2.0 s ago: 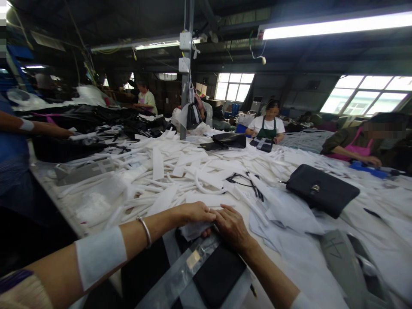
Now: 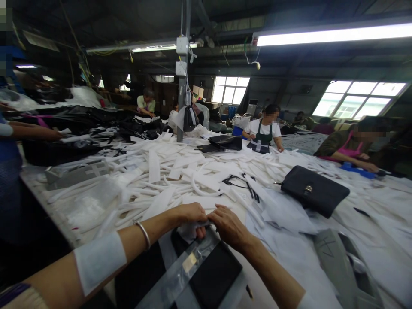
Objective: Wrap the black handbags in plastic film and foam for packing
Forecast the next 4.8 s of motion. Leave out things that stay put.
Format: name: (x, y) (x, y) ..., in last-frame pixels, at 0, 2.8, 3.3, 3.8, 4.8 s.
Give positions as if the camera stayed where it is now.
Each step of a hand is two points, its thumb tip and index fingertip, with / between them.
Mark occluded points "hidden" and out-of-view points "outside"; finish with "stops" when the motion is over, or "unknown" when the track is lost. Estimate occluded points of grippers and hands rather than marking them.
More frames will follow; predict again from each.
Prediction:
black handbag with plastic-covered clasp: (185, 269) (184, 278) (184, 276) (185, 275) (189, 259)
translucent white wrapping strip: (192, 229) (186, 238) (186, 237) (187, 239) (188, 232)

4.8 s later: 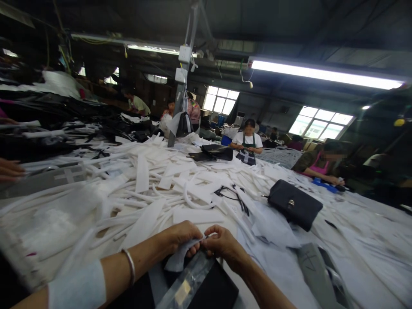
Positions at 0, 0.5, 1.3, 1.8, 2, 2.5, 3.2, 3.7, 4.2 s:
black handbag with plastic-covered clasp: (183, 288) (180, 285) (178, 296) (177, 297) (177, 299) (178, 294) (178, 298) (178, 301) (175, 308)
translucent white wrapping strip: (182, 254) (181, 247) (196, 234) (179, 248) (177, 246) (176, 246) (200, 235) (177, 250) (182, 264)
left hand: (204, 237)/(200, 245) (202, 236)/(200, 245) (196, 236)/(194, 235) (206, 234)/(198, 243) (198, 235)/(196, 242) (199, 234)/(194, 242) (198, 241)/(197, 239) (199, 240)/(193, 246) (171, 270)/(178, 257)
right hand: (202, 244)/(207, 237) (203, 237)/(202, 226) (200, 236)/(200, 234) (200, 237)/(201, 235) (204, 248)/(202, 235) (199, 233)/(194, 235) (201, 239)/(199, 242) (201, 244)/(195, 241) (205, 245)/(196, 246)

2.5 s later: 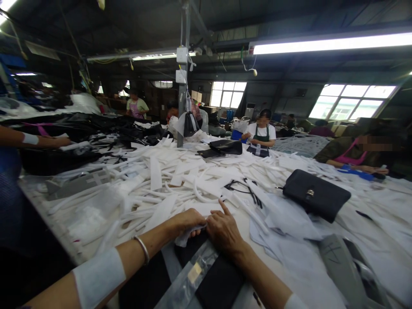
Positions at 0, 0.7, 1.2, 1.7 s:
black handbag with plastic-covered clasp: (190, 276) (190, 279) (189, 282) (187, 287)
translucent white wrapping strip: (187, 235) (208, 225) (187, 238) (192, 250)
left hand: (207, 224)/(203, 231) (206, 230)/(205, 228) (206, 229)/(201, 235) (181, 254)/(187, 244)
right hand: (207, 224)/(203, 226) (209, 229)/(207, 231) (209, 233)/(203, 231) (213, 234)/(205, 235)

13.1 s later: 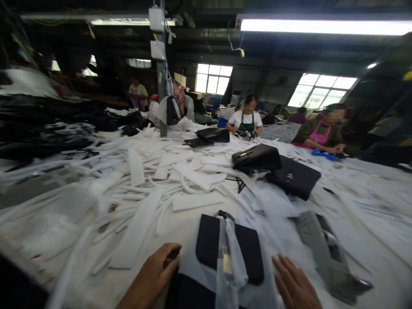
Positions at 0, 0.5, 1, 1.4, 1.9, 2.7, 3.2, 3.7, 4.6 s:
left hand: (176, 260)/(181, 252) (184, 196)/(193, 191) (182, 192)/(184, 190) (174, 213)/(179, 208) (167, 228)/(171, 220) (158, 223)/(165, 217) (181, 210)/(187, 205) (212, 193)/(210, 188) (205, 183)/(204, 182)
right hand: (277, 282)/(272, 261) (278, 281)/(275, 261) (277, 280)/(274, 260) (278, 284)/(276, 262) (267, 266)/(265, 243) outside/(225, 277) (204, 218)/(209, 204) (203, 223)/(205, 223) (204, 225)/(204, 222)

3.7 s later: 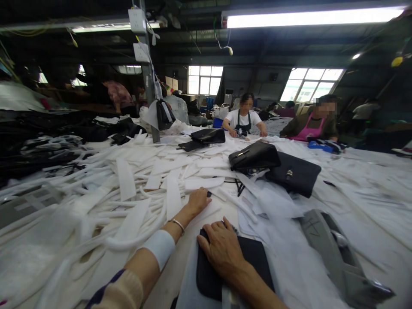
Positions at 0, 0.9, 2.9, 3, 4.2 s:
thin white tie: hidden hidden hidden (125, 169) (215, 249)
left hand: (209, 199)/(207, 193) (202, 188)/(200, 186) (127, 165)/(127, 167) (127, 161)/(128, 164) (229, 274)/(227, 262)

